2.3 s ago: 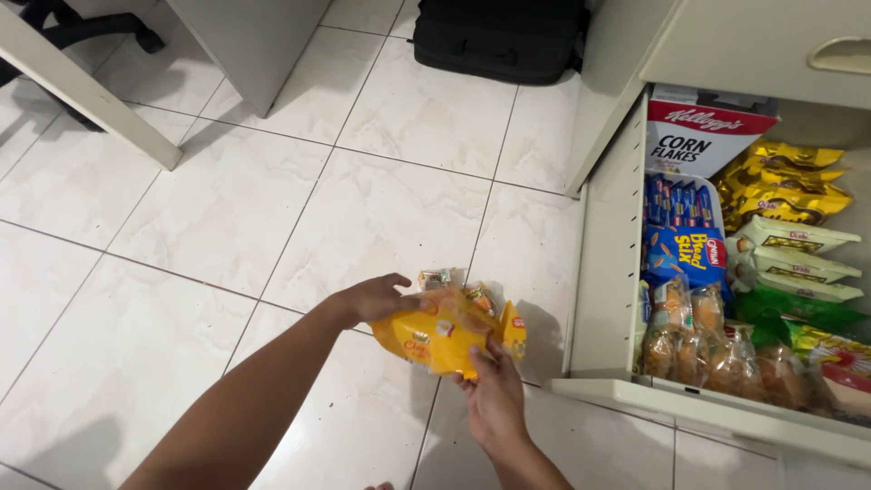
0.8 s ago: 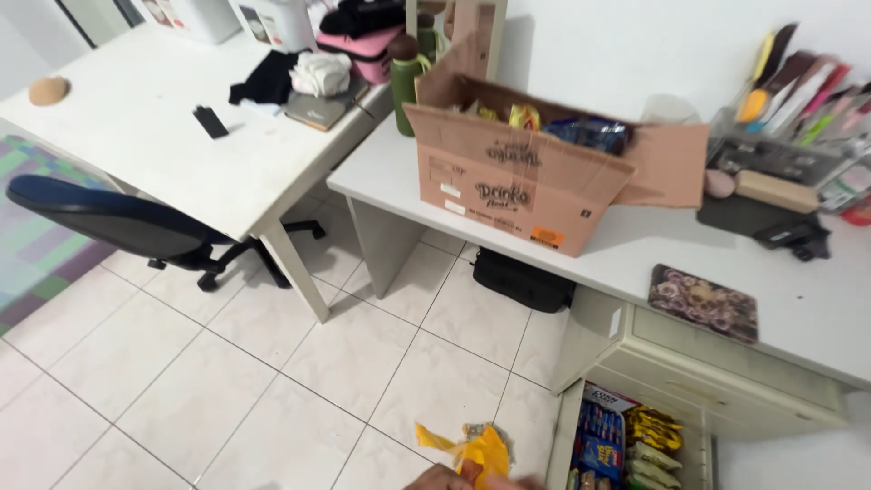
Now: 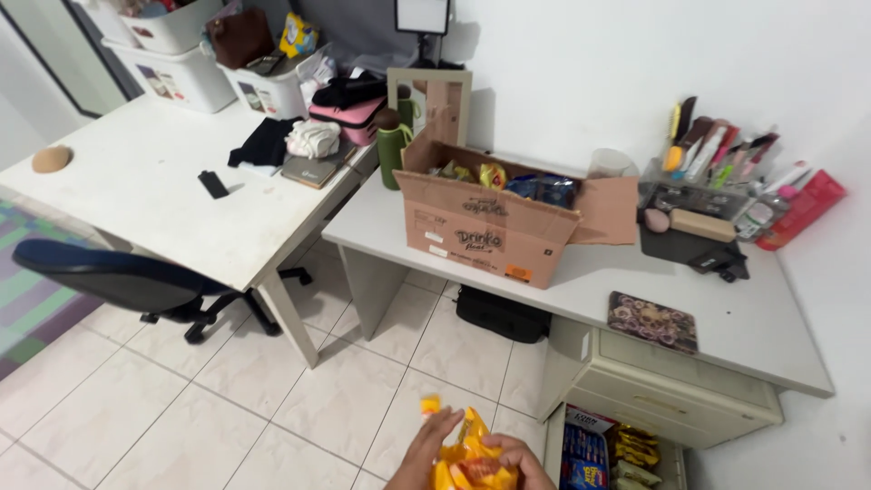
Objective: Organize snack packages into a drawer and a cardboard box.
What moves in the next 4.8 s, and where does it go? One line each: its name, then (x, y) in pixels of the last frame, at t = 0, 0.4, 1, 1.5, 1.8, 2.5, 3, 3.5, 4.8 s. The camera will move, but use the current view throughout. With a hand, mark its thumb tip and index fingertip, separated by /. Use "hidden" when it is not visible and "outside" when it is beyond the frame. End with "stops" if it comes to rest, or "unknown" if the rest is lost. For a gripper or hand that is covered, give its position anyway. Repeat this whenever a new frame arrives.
yellow plastic snack bag: (472, 460) (467, 442) (459, 452) (459, 451) (463, 454) (535, 395) (535, 162) (523, 197) (512, 214)
left hand: (461, 468)/(457, 416) (467, 465)/(461, 417) (453, 474)/(452, 427) (456, 475)/(452, 429) (458, 478)/(456, 431) (536, 415)/(530, 373) (531, 170)/(540, 140) (522, 184)/(534, 175) (494, 232)/(516, 200)
right hand: (494, 468)/(501, 464) (478, 453)/(487, 433) (470, 464)/(482, 439) (469, 465)/(480, 442) (474, 465)/(485, 443) (558, 437)/(573, 368) (571, 232)/(585, 201) (546, 220)/(554, 219) (548, 254)/(546, 226)

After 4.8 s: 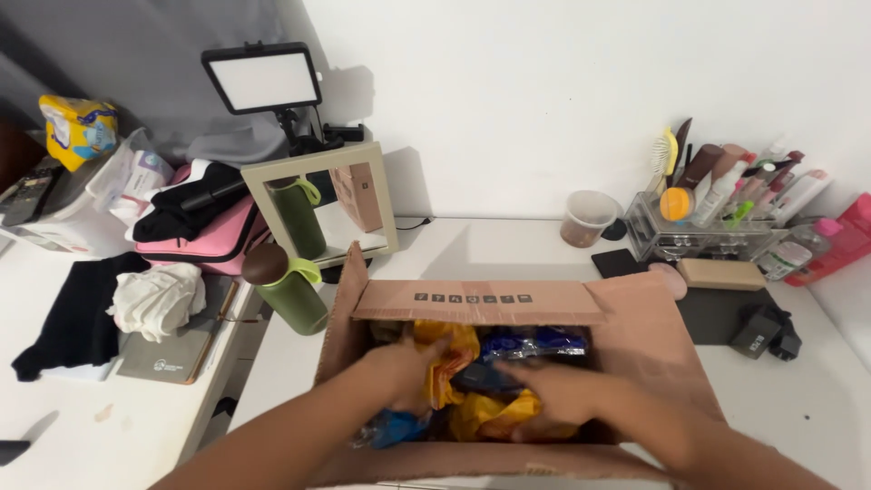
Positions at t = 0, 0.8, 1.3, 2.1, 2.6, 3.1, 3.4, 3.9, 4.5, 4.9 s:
left hand: (424, 421)/(444, 334) outside outside outside outside outside outside outside outside outside
right hand: (525, 442)/(500, 365) outside outside outside outside outside outside outside outside outside

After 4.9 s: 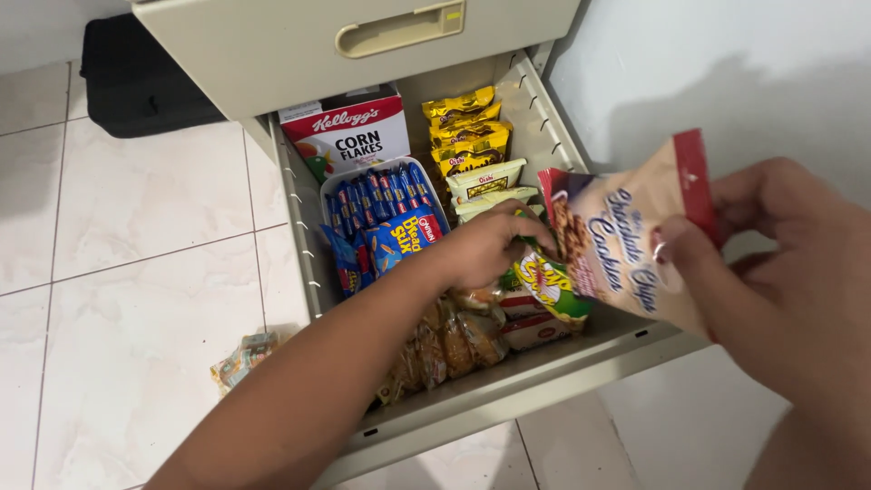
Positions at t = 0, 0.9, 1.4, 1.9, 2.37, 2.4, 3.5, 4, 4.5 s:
chocolate chip cookies packet: (633, 242) (569, 272) (563, 266) (572, 263) (576, 236) stops
green and yellow snack packet: (548, 283) (545, 303) (541, 301) (547, 293) (522, 281) (520, 281) (528, 290) (519, 287) (527, 292)
left hand: (529, 255)/(554, 244) (516, 291)/(528, 232) (518, 262)/(511, 266) (533, 268)/(524, 236) (483, 348)/(513, 306) (483, 346)/(513, 310) (513, 334)/(498, 272) (505, 332)/(487, 240) (500, 344)/(522, 314)
right hand: (666, 230)/(684, 216) (572, 268)/(590, 249) (592, 276)/(584, 254) (566, 279)/(575, 252) (535, 308)/(533, 292) (536, 309)/(535, 293) (562, 296)/(567, 273) (541, 302)/(549, 261) (546, 289)/(543, 256)

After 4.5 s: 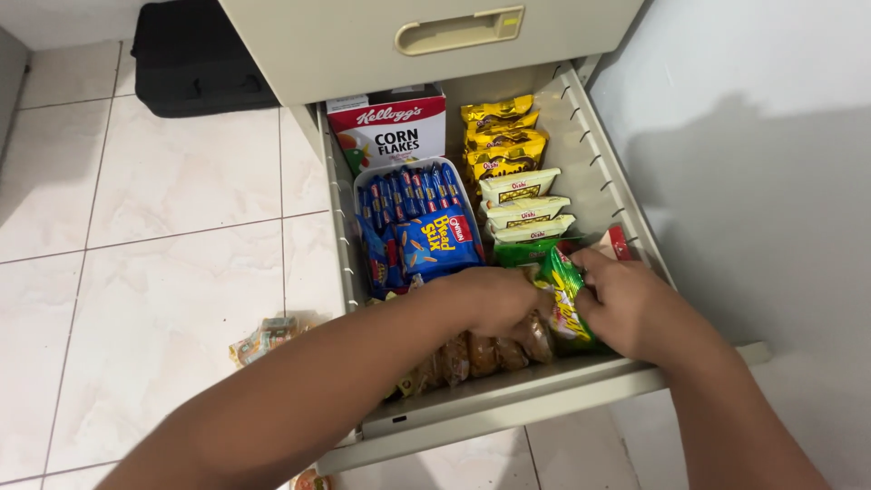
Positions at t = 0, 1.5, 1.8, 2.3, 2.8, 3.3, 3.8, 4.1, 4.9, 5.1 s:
chocolate chip cookies packet: (610, 248) (610, 248) (610, 248) (610, 248) (610, 248) (610, 248) (610, 248) (607, 256) (621, 281) (640, 267)
green and yellow snack packet: (565, 295) (563, 302) (568, 295) (575, 293) (568, 294) (568, 292) (576, 303) (580, 306) (581, 291) (581, 291)
clear-wrapped bun: hidden (462, 310) (517, 266) (568, 330) (566, 332) (568, 335) (564, 326) stops
left hand: (526, 347)/(549, 320) (449, 316)/(478, 306) (491, 286)/(510, 261) (559, 354)/(564, 314) (558, 346)/(533, 319) (562, 337)/(534, 316) (556, 318)/(544, 279) (581, 294)/(573, 256) (486, 268)/(487, 223) (236, 253)/(247, 244)
right hand: (578, 296)/(575, 265) (592, 317)/(590, 276) (591, 313)/(600, 273) (584, 314)/(588, 281) (575, 313)/(582, 287) (579, 312)/(583, 287) (592, 318)/(599, 307) (602, 314)/(613, 309) (641, 268)/(640, 232) (631, 287)/(631, 258)

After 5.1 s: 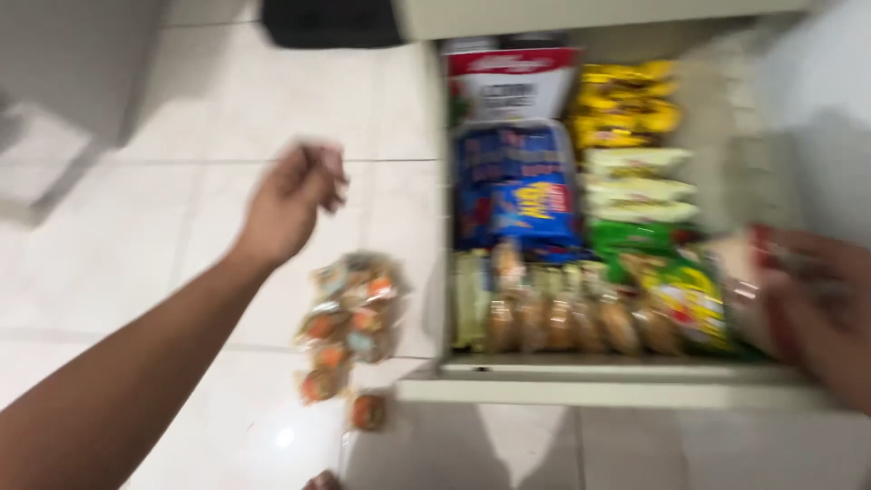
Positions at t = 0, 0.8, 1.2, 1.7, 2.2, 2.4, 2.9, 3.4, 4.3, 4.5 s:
chocolate chip cookies packet: (749, 289) hidden hidden hidden (750, 257) stops
bunch of wrapped cupcakes: hidden (321, 338) (292, 343) (284, 368) (263, 293) (493, 216) (561, 275) (545, 277) (537, 279) (537, 279)
left hand: (339, 190)/(348, 184) (307, 341)/(284, 317) (284, 346)/(287, 331) (265, 377)/(281, 351) (232, 316)/(294, 215) (463, 279)/(516, 178) (519, 289)/(596, 273) (538, 285)/(560, 233) (352, 210)/(358, 187) (289, 352)/(264, 349)
right hand: (733, 308)/(738, 277) (340, 350)/(344, 314) (326, 363)/(334, 323) (314, 362)/(312, 352) (322, 336)/(339, 239) (635, 228)/(622, 186) (632, 276)/(628, 252) (598, 293)/(585, 260) (586, 278)/(581, 265) (582, 280)/(584, 269)

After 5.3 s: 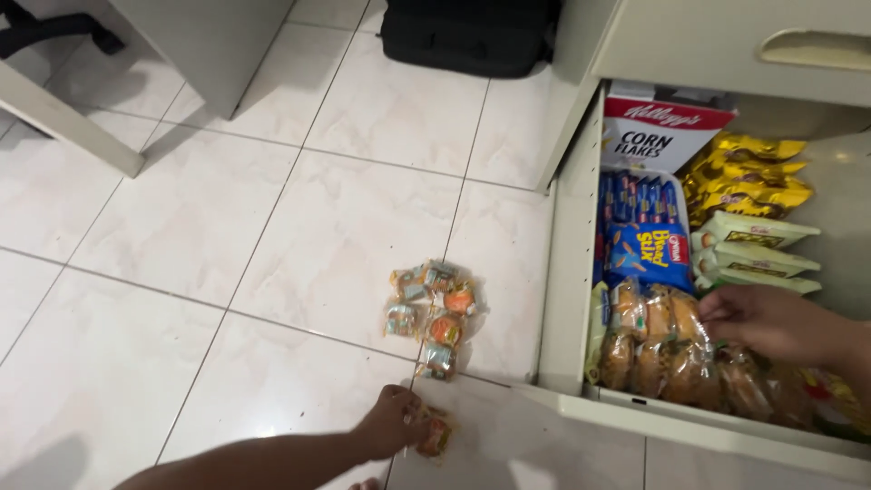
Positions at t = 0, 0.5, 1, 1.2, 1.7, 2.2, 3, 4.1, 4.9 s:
green and yellow snack packet: (837, 397) (837, 397) (837, 397) (837, 397) (837, 397) (838, 402) (827, 386) (814, 375) (814, 375)
pair of wrapped cupcakes: (426, 429) (441, 344) (407, 255) (419, 255) (803, 242) (760, 321) (738, 344) (736, 335) (736, 335)
left hand: (428, 431)/(418, 407) (427, 346)/(428, 330) (393, 246)/(392, 245) (400, 242)/(404, 240) (800, 273)/(841, 188) (723, 328)/(814, 314) (746, 354)/(778, 344) (487, 204)/(489, 192) (392, 328)/(388, 321)
right hand: (709, 330)/(706, 319) (714, 323)/(712, 308) (715, 318)/(707, 299) (715, 309)/(716, 308) (799, 345)/(769, 326) (845, 360)/(818, 351) (863, 362)/(859, 323) (829, 320)/(852, 300) (425, 360)/(452, 346)

